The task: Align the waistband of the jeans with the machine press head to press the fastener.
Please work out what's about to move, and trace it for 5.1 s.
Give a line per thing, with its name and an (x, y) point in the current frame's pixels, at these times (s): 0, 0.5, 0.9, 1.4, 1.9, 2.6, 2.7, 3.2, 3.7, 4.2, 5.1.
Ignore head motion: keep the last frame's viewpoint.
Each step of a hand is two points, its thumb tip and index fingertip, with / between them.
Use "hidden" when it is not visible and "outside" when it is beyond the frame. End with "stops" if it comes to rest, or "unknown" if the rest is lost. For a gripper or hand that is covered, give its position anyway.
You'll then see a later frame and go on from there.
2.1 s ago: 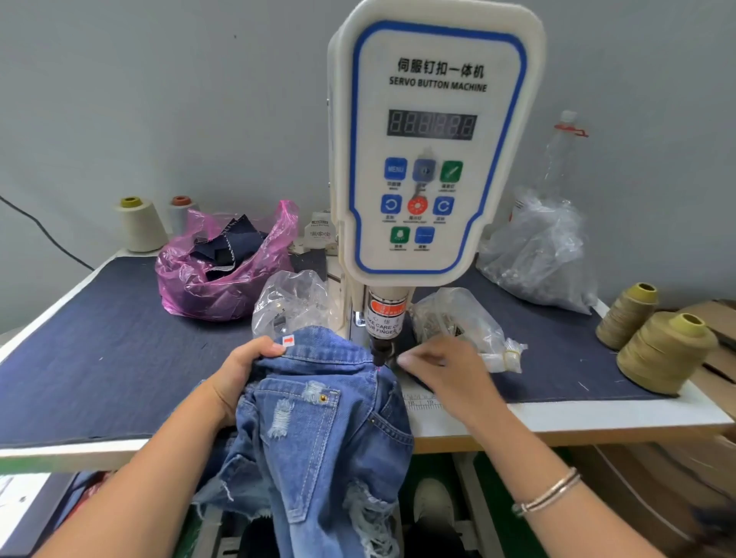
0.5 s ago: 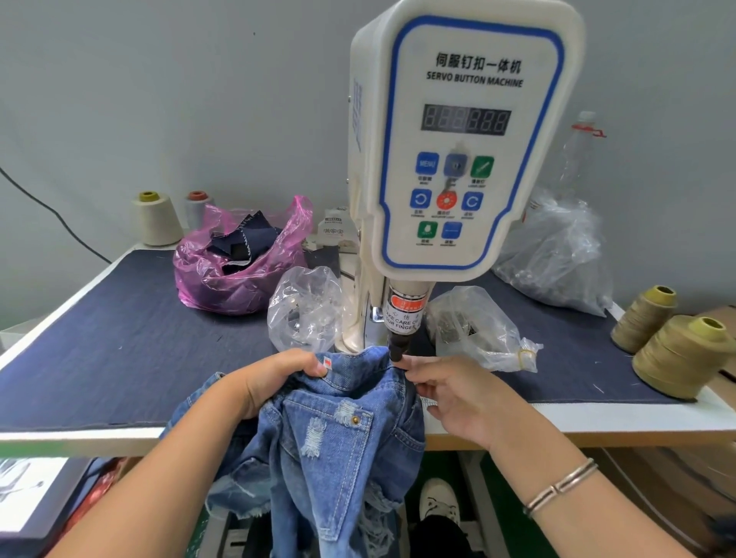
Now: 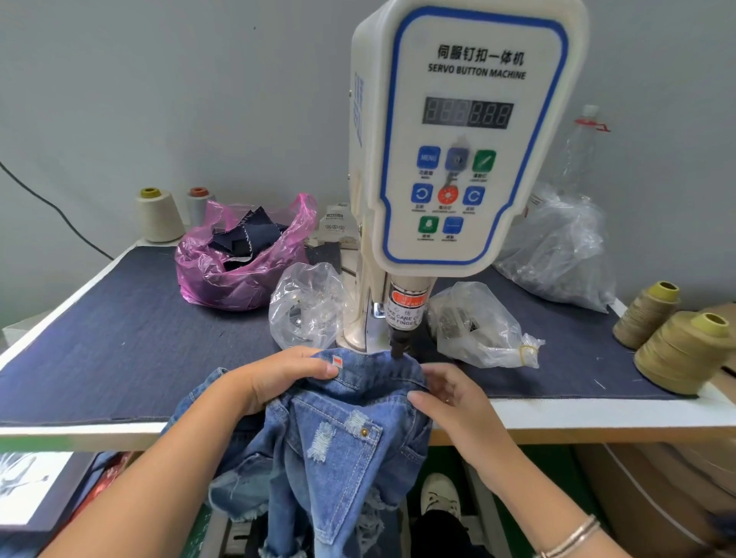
blue denim shorts: (331, 446) (303, 465) (304, 453) (304, 453) (296, 455) (295, 462) (299, 458) (306, 460) (304, 459) (321, 468) (352, 447)
left hand: (338, 376)/(345, 381) (324, 356)/(297, 380) (320, 356)/(316, 382) (309, 361)/(284, 373) (314, 357)/(285, 366) (311, 359)/(311, 380) (315, 357)/(300, 377) (315, 353)/(291, 377) (315, 354)/(293, 380) (364, 366)/(335, 386) (363, 376)/(364, 377)
right hand: (405, 396)/(405, 375) (321, 360)/(349, 400) (313, 319)/(303, 315) (298, 308)/(291, 311) (307, 313)/(300, 315) (288, 345)/(291, 346) (326, 376)/(329, 385) (393, 362)/(398, 369) (395, 365)/(394, 362) (382, 422)/(381, 384) (409, 342)/(395, 358)

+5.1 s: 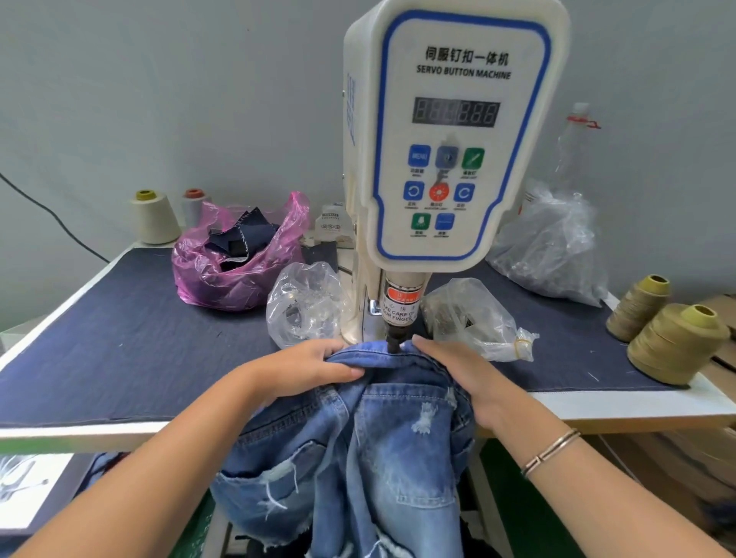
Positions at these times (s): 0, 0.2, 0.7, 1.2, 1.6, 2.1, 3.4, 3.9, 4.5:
blue denim shorts: (351, 443) (353, 436) (363, 433) (366, 430) (369, 433) stops
left hand: (360, 372)/(362, 374) (359, 364)/(372, 357) (357, 371)/(363, 353) (358, 363)/(368, 332) (365, 361)/(375, 330) stops
right hand: (406, 338)/(392, 354) (407, 329)/(394, 347) (420, 358)/(416, 327) (431, 345)/(428, 320) (435, 349)/(441, 332) (435, 350)/(442, 335) (434, 352)/(442, 338) (434, 354)/(441, 339) (433, 352)/(431, 326)

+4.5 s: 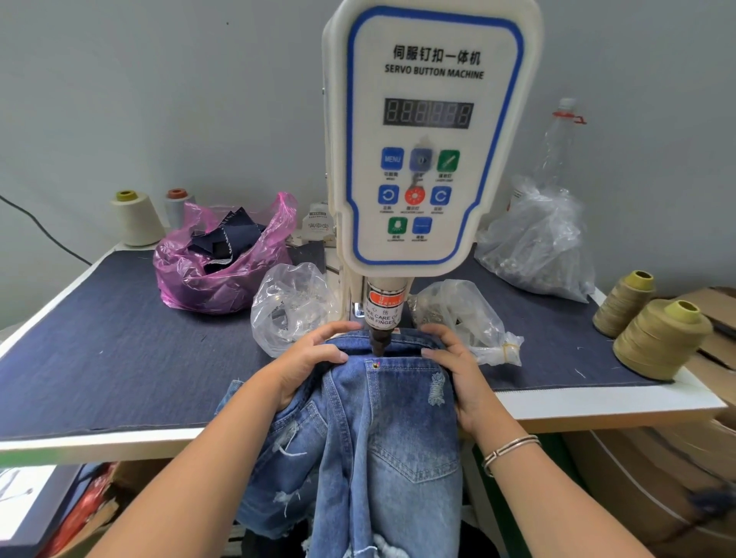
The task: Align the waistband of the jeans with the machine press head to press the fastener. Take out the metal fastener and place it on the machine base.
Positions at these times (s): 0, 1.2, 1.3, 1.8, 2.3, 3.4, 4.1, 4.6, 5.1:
blue denim shorts: (357, 441) (320, 444) (312, 434) (311, 447) (309, 447) (310, 446) (310, 449) (308, 449) (298, 453)
brass rivet cap: (375, 366) (303, 397) (295, 385) (309, 409) stops
left hand: (347, 363)/(366, 330) (290, 365)/(311, 358) (284, 354)/(307, 344) (296, 375)/(320, 371) stops
right hand: (419, 353)/(418, 326) (448, 314)/(449, 317) (449, 314)/(450, 315) (455, 318)/(449, 313) (458, 325)/(453, 320) (377, 356)/(371, 365) (379, 358)/(368, 363) (373, 361)/(372, 363) (341, 386)/(326, 382)

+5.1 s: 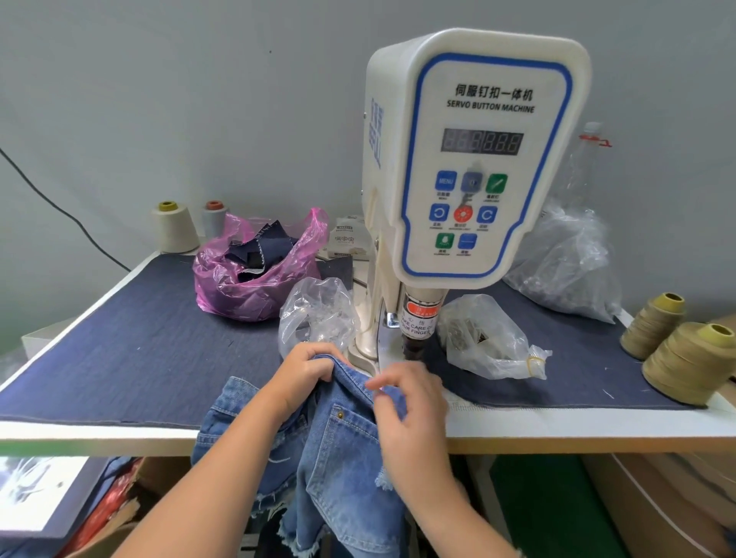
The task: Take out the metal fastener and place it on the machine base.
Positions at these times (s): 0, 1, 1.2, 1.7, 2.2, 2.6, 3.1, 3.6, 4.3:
blue denim shorts: (328, 458) (321, 459) (322, 463) (322, 462) (322, 463) (319, 462) (335, 460) (335, 461) (343, 460)
small metal tack: hidden hidden hidden hidden hidden hidden (424, 373) (404, 372) (406, 376)
left hand: (327, 377)/(348, 376) (329, 382)/(326, 386) (331, 381)/(324, 386) (329, 385)/(324, 383) (328, 385)/(328, 380) (331, 380)/(333, 373) (327, 380)/(350, 381) (327, 381)/(352, 381) (329, 385)/(359, 379)
right hand: (375, 392)/(363, 387) (310, 325)/(303, 321) (307, 329)/(309, 325) (311, 328)/(312, 325) (320, 328)/(316, 326) (311, 309)/(307, 308) (423, 377)/(420, 377) (404, 372)/(406, 376) (410, 387)/(406, 375)

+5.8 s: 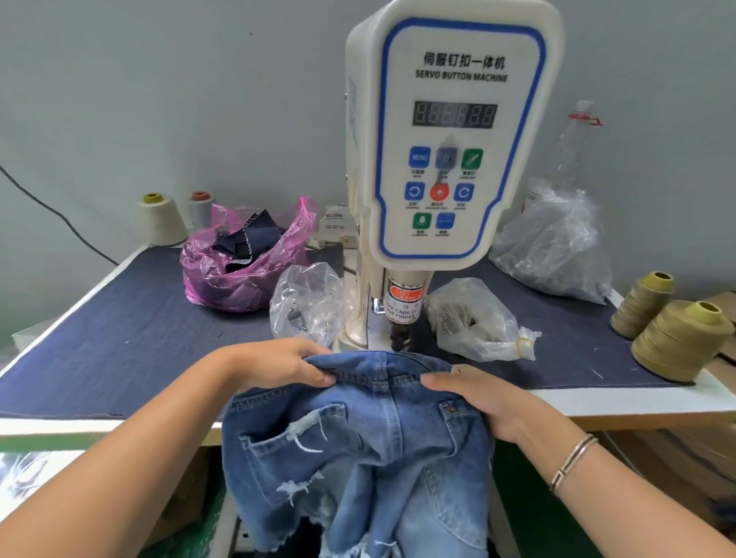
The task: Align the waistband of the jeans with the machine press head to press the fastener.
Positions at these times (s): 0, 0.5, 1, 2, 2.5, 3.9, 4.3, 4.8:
blue denim shorts: (359, 449) (361, 453) (366, 449) (373, 433) stops
left hand: (334, 382)/(336, 390) (354, 380)/(358, 383) (372, 410)/(377, 382) (369, 386)/(372, 342) (351, 360)/(360, 355) (358, 364)/(368, 352) stops
right hand: (412, 381)/(403, 393) (407, 401)/(402, 395) (413, 361)/(398, 359) (405, 353)/(399, 348) (400, 334)/(395, 342) (390, 339)/(385, 343) (391, 339)/(385, 345) (403, 325)/(394, 339)

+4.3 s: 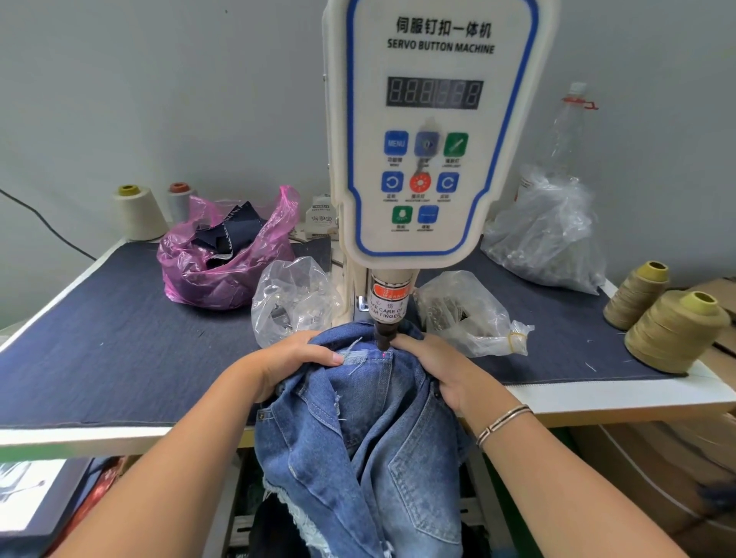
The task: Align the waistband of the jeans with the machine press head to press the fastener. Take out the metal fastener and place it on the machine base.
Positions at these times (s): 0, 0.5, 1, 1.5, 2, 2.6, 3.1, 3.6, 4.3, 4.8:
blue denim shorts: (359, 435) (358, 434) (358, 435) (359, 435) (359, 438) (345, 444) (338, 439) (339, 445) stops
left hand: (342, 364)/(355, 351) (342, 364)/(355, 352) (342, 365)/(355, 352) (345, 366)/(356, 351) (339, 362)/(362, 333) (320, 372)/(342, 365) (313, 368)/(332, 358) (317, 368)/(340, 364) stops
right hand: (379, 337)/(373, 342) (391, 321)/(382, 336) (390, 322)/(379, 339) (389, 321)/(381, 336) (410, 327)/(413, 324) (454, 309)/(458, 314) (463, 316)/(455, 314) (455, 306)/(459, 310) (389, 350)/(397, 364) (383, 349)/(381, 360)

